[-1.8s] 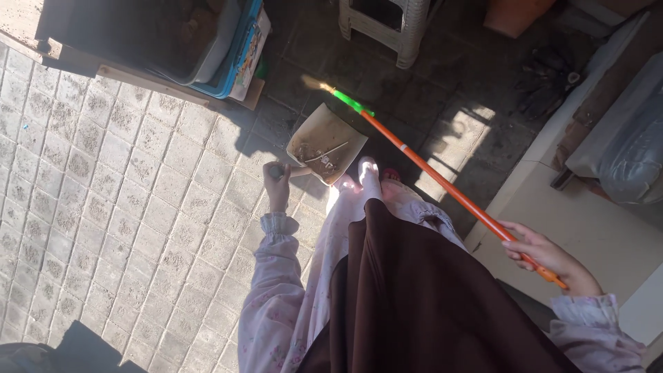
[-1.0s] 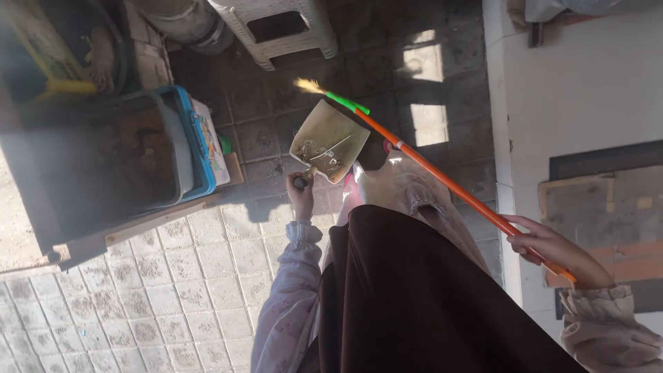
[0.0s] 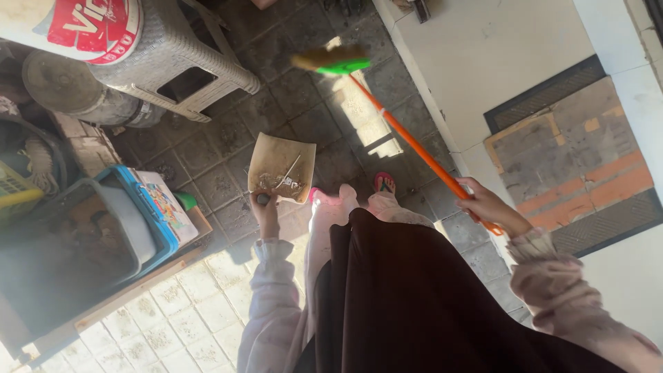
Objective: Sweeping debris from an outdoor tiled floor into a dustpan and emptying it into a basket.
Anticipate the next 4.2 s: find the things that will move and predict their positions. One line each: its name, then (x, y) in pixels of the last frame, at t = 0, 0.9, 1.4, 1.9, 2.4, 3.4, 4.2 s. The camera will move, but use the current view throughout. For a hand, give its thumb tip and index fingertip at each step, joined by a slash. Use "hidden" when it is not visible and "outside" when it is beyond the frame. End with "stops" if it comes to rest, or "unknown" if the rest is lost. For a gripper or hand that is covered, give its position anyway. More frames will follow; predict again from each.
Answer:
orange-handled broom with green head: (392, 122) (390, 137) (367, 242) (429, 333) outside outside outside
beige long-handled dustpan: (282, 169) (319, 182) (324, 203) (413, 282) outside outside outside
left hand: (275, 187)/(264, 188) (299, 207)/(290, 206) (317, 208)/(306, 202) (395, 278)/(391, 268) (459, 364)/(458, 355) outside outside
right hand: (455, 204)/(453, 181) (422, 212)/(424, 192) (397, 326)/(399, 302) outside outside outside outside

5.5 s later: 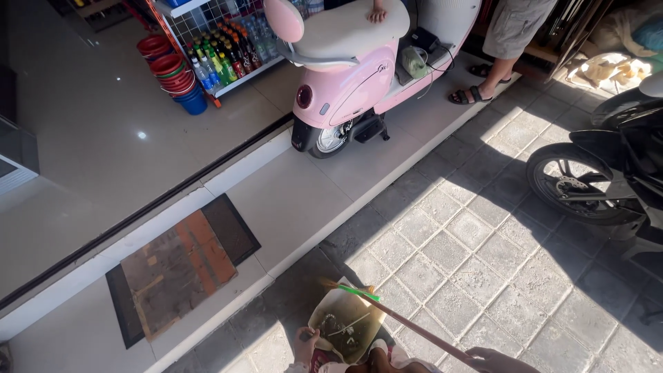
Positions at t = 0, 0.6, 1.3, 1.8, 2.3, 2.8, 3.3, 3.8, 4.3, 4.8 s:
orange-handled broom with green head: (404, 321) (399, 304) (424, 261) (402, 350) (408, 360) outside outside outside hidden hidden
beige long-handled dustpan: (345, 321) (345, 317) (342, 312) (339, 308) (346, 315) outside outside outside hidden hidden
left hand: (321, 323)/(314, 324) (325, 326)/(313, 323) (323, 335)/(312, 331) (328, 331)/(315, 323) (337, 324)/(329, 320) outside/(395, 370) outside outside unknown
right hand: (467, 360)/(461, 352) (435, 364)/(436, 351) (458, 314)/(459, 299) outside outside outside outside outside unknown

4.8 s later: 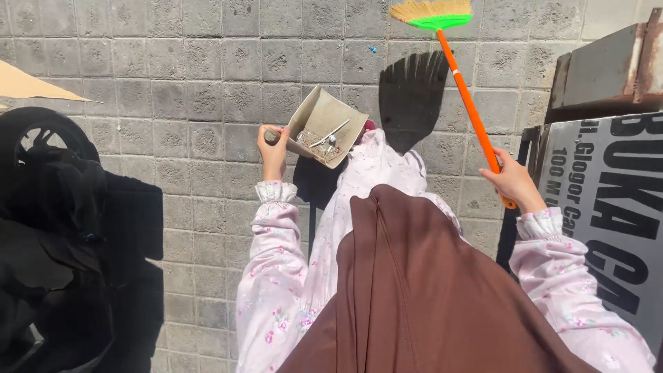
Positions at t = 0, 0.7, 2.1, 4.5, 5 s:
orange-handled broom with green head: (463, 91) (428, 77) outside hidden hidden
beige long-handled dustpan: (325, 128) (348, 21) outside hidden hidden
left hand: (289, 133)/(280, 138) (331, 14)/(321, 19) outside unknown
right hand: (479, 171)/(493, 148) (527, 149)/(513, 134) outside unknown

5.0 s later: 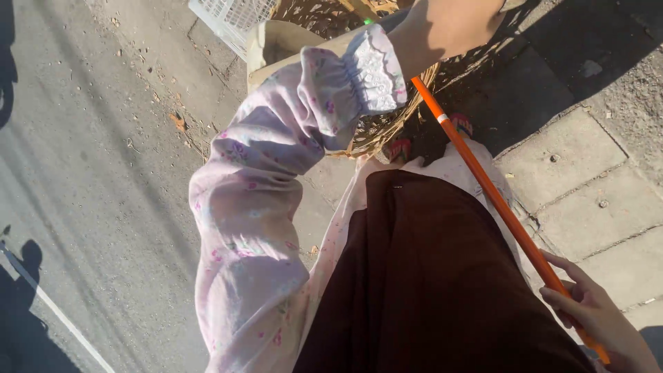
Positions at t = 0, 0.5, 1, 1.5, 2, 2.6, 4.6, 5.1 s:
orange-handled broom with green head: (456, 140) (471, 164) (639, 266) outside outside outside hidden hidden
beige long-handled dustpan: hidden hidden (626, 186) outside outside outside outside outside
right hand: (540, 286)/(543, 258) (466, 340)/(476, 317) outside (652, 367)/outside outside outside unknown

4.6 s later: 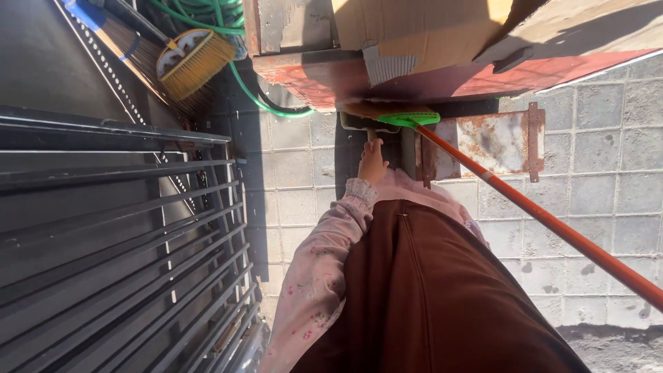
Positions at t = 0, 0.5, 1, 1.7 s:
orange-handled broom with green head: hidden hidden (477, 275) (386, 262)
beige long-handled dustpan: (368, 120) (374, 114) (377, 135) (377, 135)
left hand: (390, 162)/(381, 138) (381, 174)/(371, 149) (376, 205)/(354, 193) (361, 281)/(337, 272)

